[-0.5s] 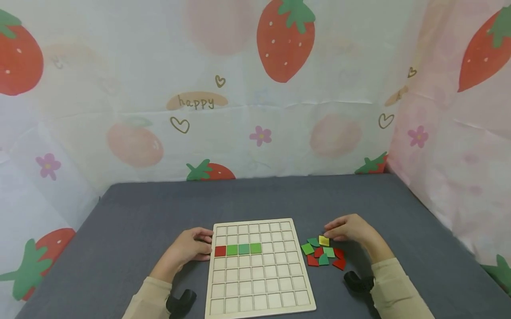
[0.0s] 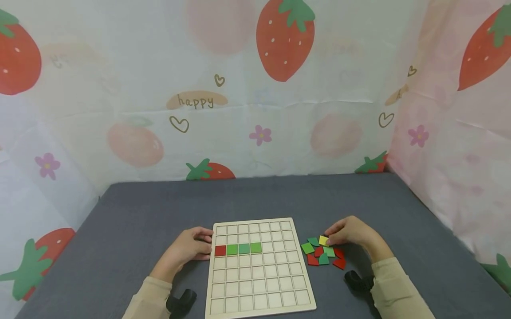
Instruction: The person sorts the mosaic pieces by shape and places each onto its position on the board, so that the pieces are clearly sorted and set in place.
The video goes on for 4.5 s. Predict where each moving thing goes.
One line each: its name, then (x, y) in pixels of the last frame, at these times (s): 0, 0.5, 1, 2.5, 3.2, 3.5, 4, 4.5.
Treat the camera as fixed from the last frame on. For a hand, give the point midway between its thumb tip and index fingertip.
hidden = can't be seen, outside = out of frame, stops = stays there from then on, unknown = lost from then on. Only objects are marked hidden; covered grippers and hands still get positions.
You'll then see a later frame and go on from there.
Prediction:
yellow square tile: (323, 240) (324, 241) (323, 241) (283, 240) (271, 243) (268, 245) stops
right hand: (318, 234) (318, 237) (317, 236) (280, 232) (270, 234) (266, 235) (265, 237) (270, 232)

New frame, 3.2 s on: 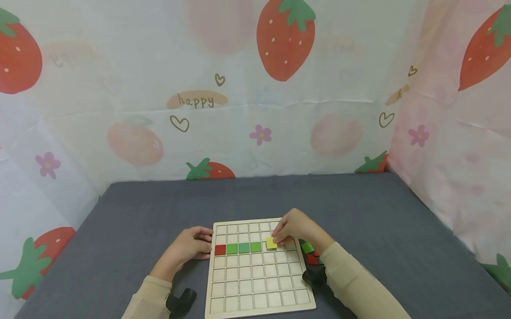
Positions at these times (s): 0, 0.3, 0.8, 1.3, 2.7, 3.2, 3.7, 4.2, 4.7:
light green square tile: (329, 252) (329, 252) (329, 252) (329, 252) (329, 252) (329, 252) (328, 252) (330, 250) (321, 238)
right hand: (270, 234) (266, 234) (265, 237) (270, 231) (315, 233) (321, 241) (322, 246) (324, 243) (315, 231)

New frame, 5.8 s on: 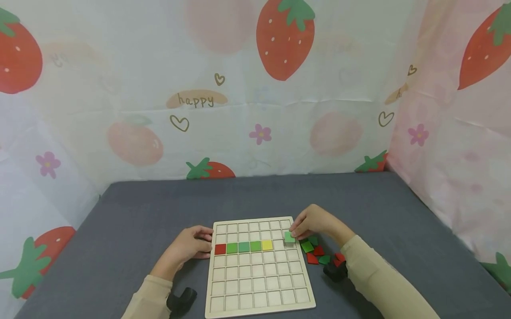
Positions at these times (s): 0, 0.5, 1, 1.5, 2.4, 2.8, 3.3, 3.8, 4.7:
light green square tile: (290, 237) (282, 243) (279, 244) stops
green square tile: (307, 246) (307, 246) (307, 246) (307, 246) (307, 246) (307, 247) (308, 247) (307, 245) (295, 239)
right hand: (285, 228) (278, 234) (276, 235) (277, 232) (294, 232) (299, 239) (301, 240) (301, 236) (290, 230)

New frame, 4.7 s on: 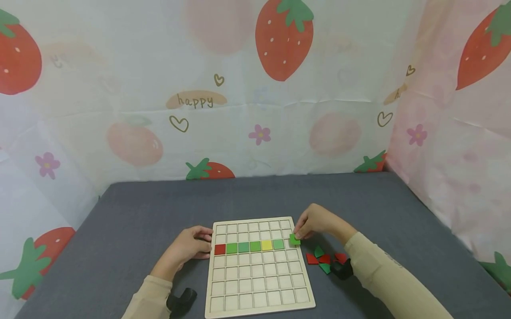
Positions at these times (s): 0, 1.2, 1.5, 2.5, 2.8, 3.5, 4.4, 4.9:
teal green quarter-circle tile: (319, 253) (319, 253) (319, 253) (319, 253) (319, 253) (318, 252) (298, 241) (255, 247)
right hand: (290, 230) (285, 233) (285, 235) (307, 236) (312, 241) (310, 248) (294, 235) (255, 239)

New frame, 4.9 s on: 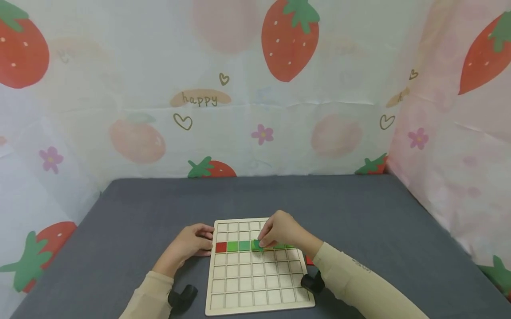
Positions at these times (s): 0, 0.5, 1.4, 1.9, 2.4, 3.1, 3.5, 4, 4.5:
teal green quarter-circle tile: (258, 245) (235, 254) (220, 258) stops
right hand: (256, 238) (236, 245) (222, 248) (223, 250) (242, 237) (285, 234) (296, 240) (302, 250) (302, 253)

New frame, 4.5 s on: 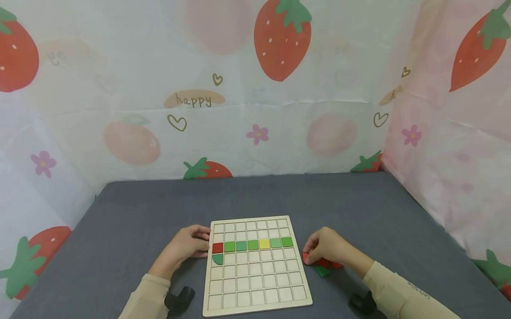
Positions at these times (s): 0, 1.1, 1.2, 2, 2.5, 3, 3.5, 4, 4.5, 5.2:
red quarter-circle tile: (307, 258) (295, 242) (293, 241) (271, 243) (254, 245) (238, 250) (231, 255) stops
right hand: (299, 252) (287, 238) (286, 237) (266, 236) (252, 237) (235, 241) (230, 246) (230, 249) (233, 249) (273, 231)

